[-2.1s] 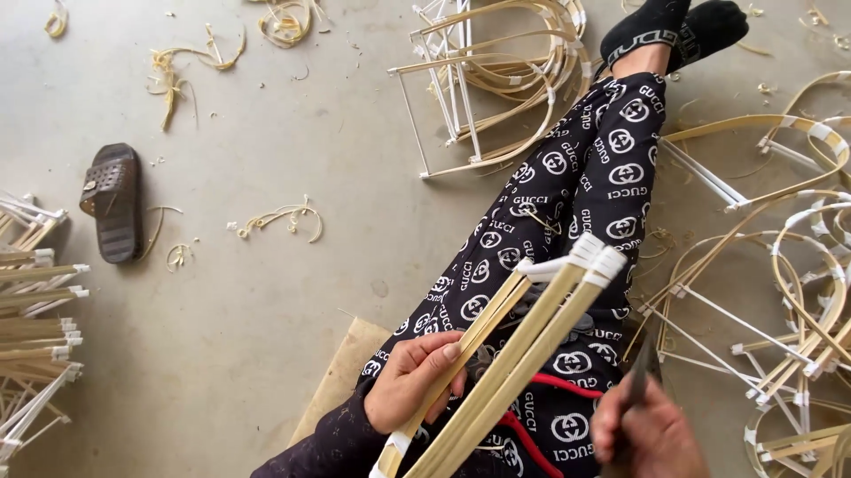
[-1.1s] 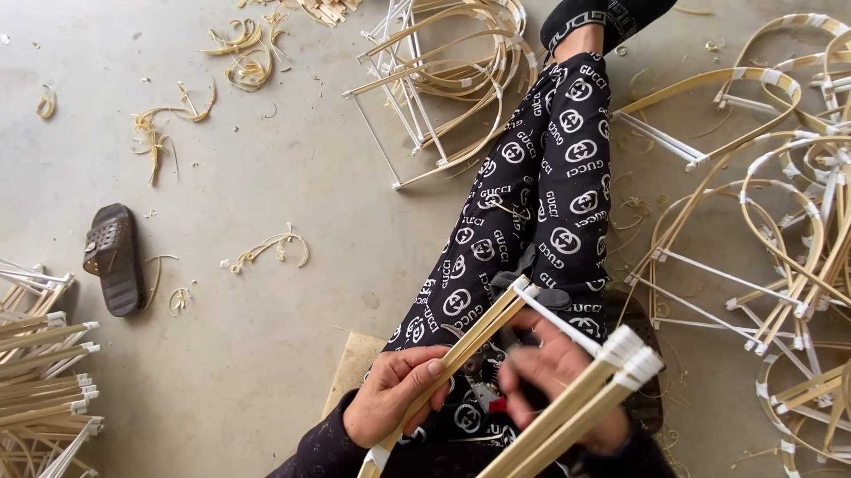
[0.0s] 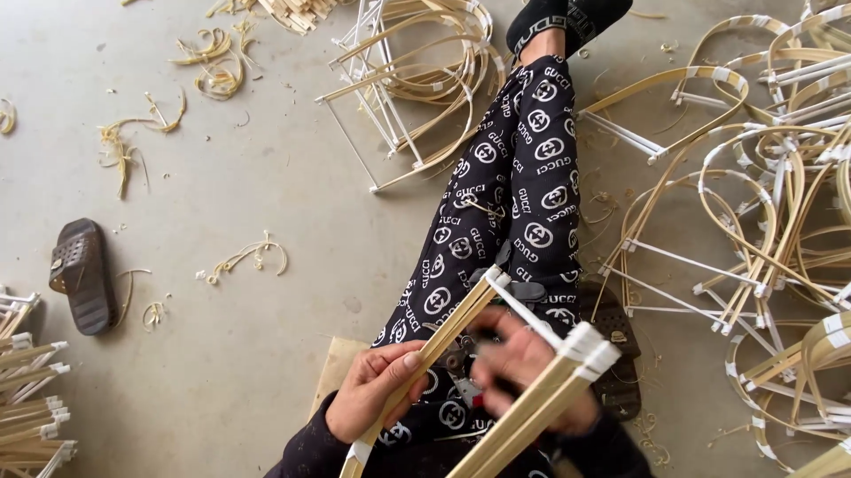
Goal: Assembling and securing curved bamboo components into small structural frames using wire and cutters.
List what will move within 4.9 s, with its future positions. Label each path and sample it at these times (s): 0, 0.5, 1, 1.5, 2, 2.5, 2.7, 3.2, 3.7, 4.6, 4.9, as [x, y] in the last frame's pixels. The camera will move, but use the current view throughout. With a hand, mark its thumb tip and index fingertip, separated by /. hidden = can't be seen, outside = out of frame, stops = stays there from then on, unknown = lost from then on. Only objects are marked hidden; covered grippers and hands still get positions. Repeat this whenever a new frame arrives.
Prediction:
curved bamboo frame with white crossbars: [481, 378] [459, 378] [475, 323] [520, 351] [526, 341] [516, 347] [512, 356] [497, 340] [421, 207] [568, 320] [524, 318]
small dark knife: [489, 358] [515, 359] [542, 360] [551, 317] [471, 390] [472, 361] [518, 318] [468, 356] [508, 351] [500, 340] [488, 366]
left hand: [414, 359]/[443, 348] [417, 358]/[447, 351] [428, 382]/[454, 364] [428, 385]/[455, 364] [437, 377]/[462, 359] [431, 383]/[457, 365] [428, 386]/[451, 362] [429, 384]/[456, 363] [379, 318]/[366, 277] [433, 333]/[459, 321] [452, 365]/[474, 350]
right hand: [488, 352]/[470, 319] [528, 320]/[503, 314] [533, 325]/[523, 295] [533, 331]/[518, 338] [483, 362]/[467, 349] [497, 359]/[483, 337] [520, 329]/[514, 313] [489, 355]/[481, 353] [511, 353]/[497, 314] [505, 351]/[493, 329] [494, 359]/[480, 347]

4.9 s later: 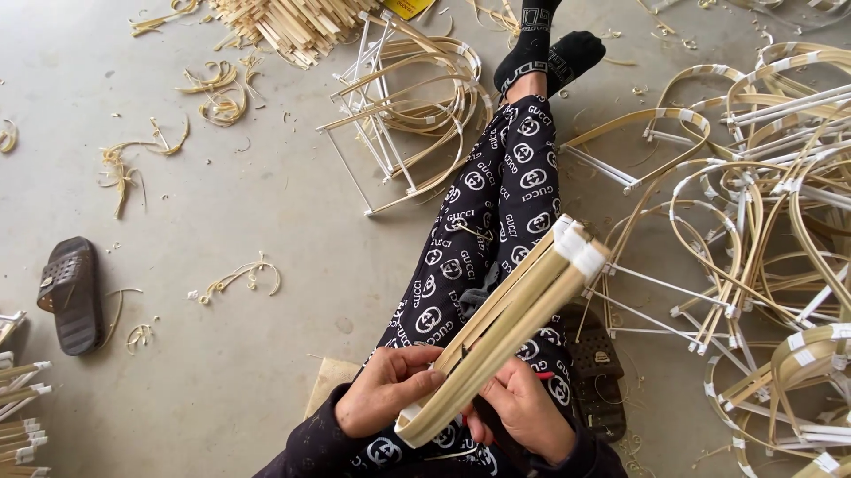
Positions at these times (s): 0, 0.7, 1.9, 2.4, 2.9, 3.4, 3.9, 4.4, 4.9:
curved bamboo frame with white crossbars: [505, 329] [471, 366] hidden hidden hidden hidden hidden hidden hidden
curved bamboo frame with white crossbars: [410, 153] [410, 153] [374, 141] [379, 187] [457, 244] [464, 237] stops
curved bamboo frame with white crossbars: hidden hidden hidden [694, 235] [683, 237] [741, 236] [675, 303] [530, 245] [441, 216]
small dark knife: [472, 378] [521, 304] hidden hidden hidden hidden hidden hidden hidden
left hand: [438, 375]/[459, 362] [402, 401]/[429, 389] [409, 212]/[401, 178] [367, 240]/[371, 227] [414, 289]/[424, 274] [531, 256]/[536, 215] [527, 275]/[549, 238] [479, 304]/[500, 273] [422, 301]/[438, 279]
right hand: [478, 371]/[464, 361] [516, 323]/[497, 311] [552, 309]/[552, 281] [519, 275]/[507, 260] [603, 291]/[618, 268] [800, 282]/[823, 248] [825, 365]/[766, 330] [453, 402]/[447, 371] [441, 368]/[441, 338]

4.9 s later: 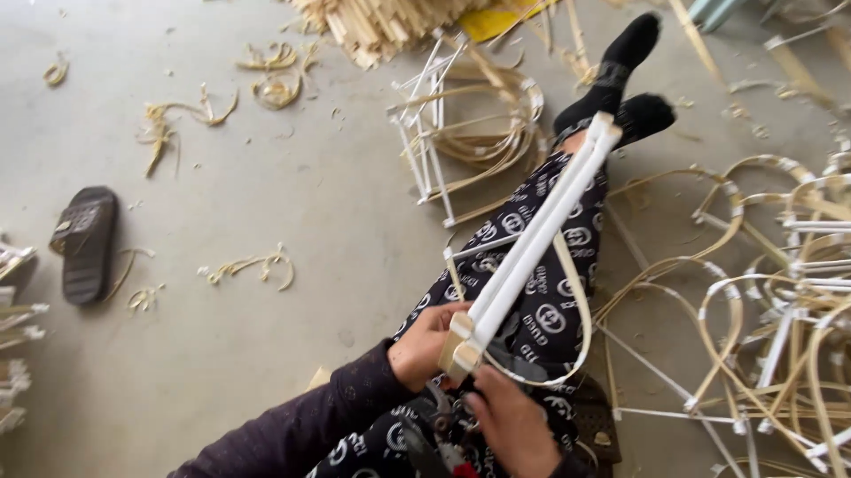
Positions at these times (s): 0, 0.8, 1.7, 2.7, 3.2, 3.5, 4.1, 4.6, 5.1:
curved bamboo frame with white crossbars: [525, 259] [500, 280] [577, 333] [575, 361] [577, 367] [569, 392] [543, 299] [630, 372] [612, 375]
dark gray sanding cloth: hidden hidden [510, 354] [590, 298] [561, 329] [624, 302] [582, 333] [529, 347] [538, 336]
left hand: [474, 335]/[491, 314] [419, 355]/[433, 339] [491, 396]/[505, 376] [488, 413]/[520, 396] [492, 420]/[526, 396] [490, 425]/[513, 392] [453, 283]/[484, 269] [463, 393]/[481, 393] [460, 404]/[479, 406]
right hand: [469, 403]/[475, 371] [486, 376]/[495, 332] [499, 359]/[517, 333] [588, 313]/[578, 311] [560, 346]/[550, 331] [639, 311]/[624, 295] [598, 346]/[588, 327] [537, 369]/[530, 344] [528, 326]/[510, 321]

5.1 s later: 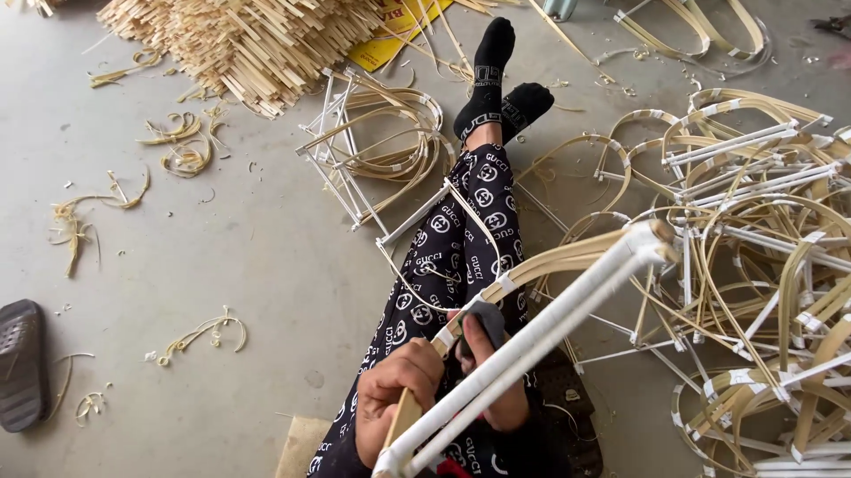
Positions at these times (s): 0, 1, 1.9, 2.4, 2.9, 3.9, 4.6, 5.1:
curved bamboo frame with white crossbars: [441, 248] [441, 248] [441, 248] [441, 248] [441, 248] [362, 301] [444, 315] [457, 329]
curved bamboo frame with white crossbars: [525, 339] [550, 337] [547, 307] [558, 348] [546, 345] [651, 317] hidden hidden
dark gray sanding cloth: [481, 329] [504, 319] [556, 360] [588, 293] [533, 338] [520, 360] [533, 367] [531, 370]
left hand: [403, 406]/[429, 405] [458, 414]/[459, 405] [442, 392]/[454, 415] [467, 419]/[467, 449] [479, 420]/[492, 437] [399, 293]/[408, 277] [363, 303]/[365, 275] [451, 426]/[422, 356]
right hand: [468, 323]/[453, 323] [493, 320]/[506, 313] [529, 339]/[513, 347] [565, 306]/[572, 284] [516, 335]/[524, 339] [502, 358]/[505, 326] [513, 364]/[500, 335] [508, 365]/[509, 330]

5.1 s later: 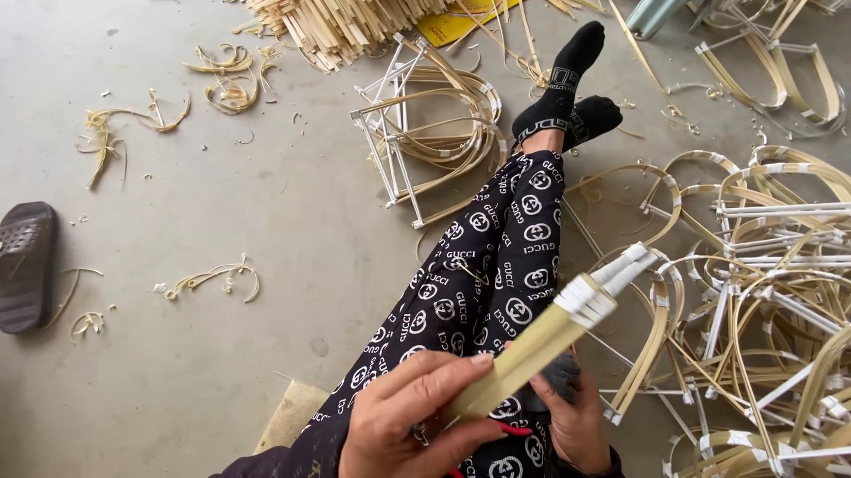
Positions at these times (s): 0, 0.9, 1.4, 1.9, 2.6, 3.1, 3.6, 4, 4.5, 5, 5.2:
curved bamboo frame with white crossbars: [552, 339] [568, 361] [685, 313] [610, 329] stops
curved bamboo frame with white crossbars: hidden [436, 156] [436, 156] [430, 164] [521, 233] [624, 400] [493, 360] [348, 367] [426, 385] [446, 342] [496, 371]
dark gray sanding cloth: [556, 381] [548, 357] [678, 372] [648, 361] [598, 342] [570, 340] [590, 362] [508, 347] [517, 375] [548, 368] [542, 367]
left hand: [498, 432]/[484, 352] [507, 389]/[524, 387] [442, 268]/[452, 246] [427, 215]/[411, 196] [480, 228]/[481, 191] [539, 431]/[564, 376] [426, 266]/[425, 220] [388, 266]/[415, 247] [400, 274]/[420, 252] [374, 290]/[379, 241] [412, 390]/[439, 325]
right hand: [534, 371]/[539, 336] [512, 358]/[525, 327] [622, 359]/[635, 348] unknown

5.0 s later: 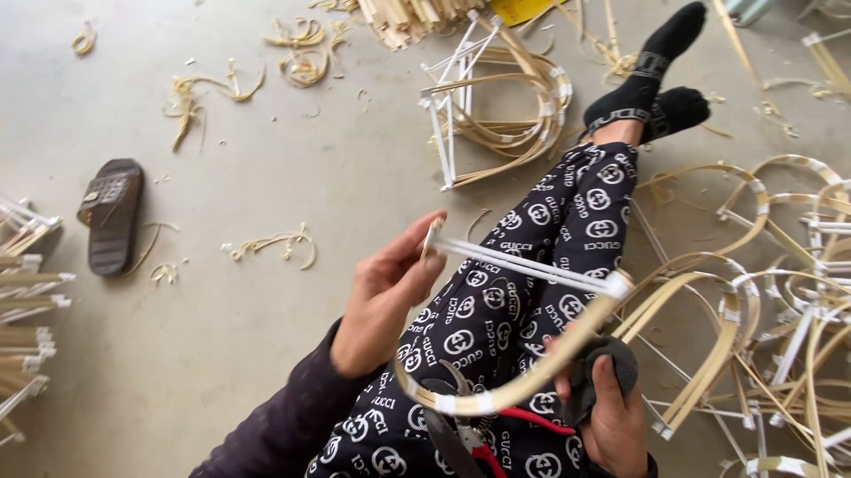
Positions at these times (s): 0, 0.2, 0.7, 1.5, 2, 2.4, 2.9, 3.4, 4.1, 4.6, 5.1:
curved bamboo frame with white crossbars: [512, 325] [574, 355] [471, 394] [444, 416] [454, 430] [479, 436] [482, 461] [475, 469] [404, 368] [498, 316] outside
small dark knife: [445, 445] [445, 445] hidden hidden hidden hidden hidden hidden [437, 435] [472, 436] [524, 404]
dark gray sanding cloth: [602, 372] [594, 369] [528, 370] [508, 314] stops
red-handled pruning shears: [479, 425] [479, 425] [479, 425] [488, 440] [676, 420] [569, 435] [524, 451] [521, 431] [508, 387] stops
left hand: [438, 267]/[446, 220] [474, 367]/[503, 308] [527, 335]/[548, 309] [462, 357]/[484, 335] [465, 389]/[487, 379] [477, 398]/[496, 393] [486, 428]/[513, 415] [481, 422]/[507, 412] [412, 271]/[423, 264] [366, 311]/[351, 251] [465, 474]/[473, 403]
right hand: [592, 359]/[568, 332] [578, 359]/[565, 334] [514, 362]/[509, 366] [486, 474]/[490, 378] [614, 410]/[644, 384] [540, 448]/[559, 383] [514, 455]/[531, 394] [525, 435]/[530, 403] [449, 454]/[457, 395] [476, 458]/[471, 439] [514, 397]/[509, 367]

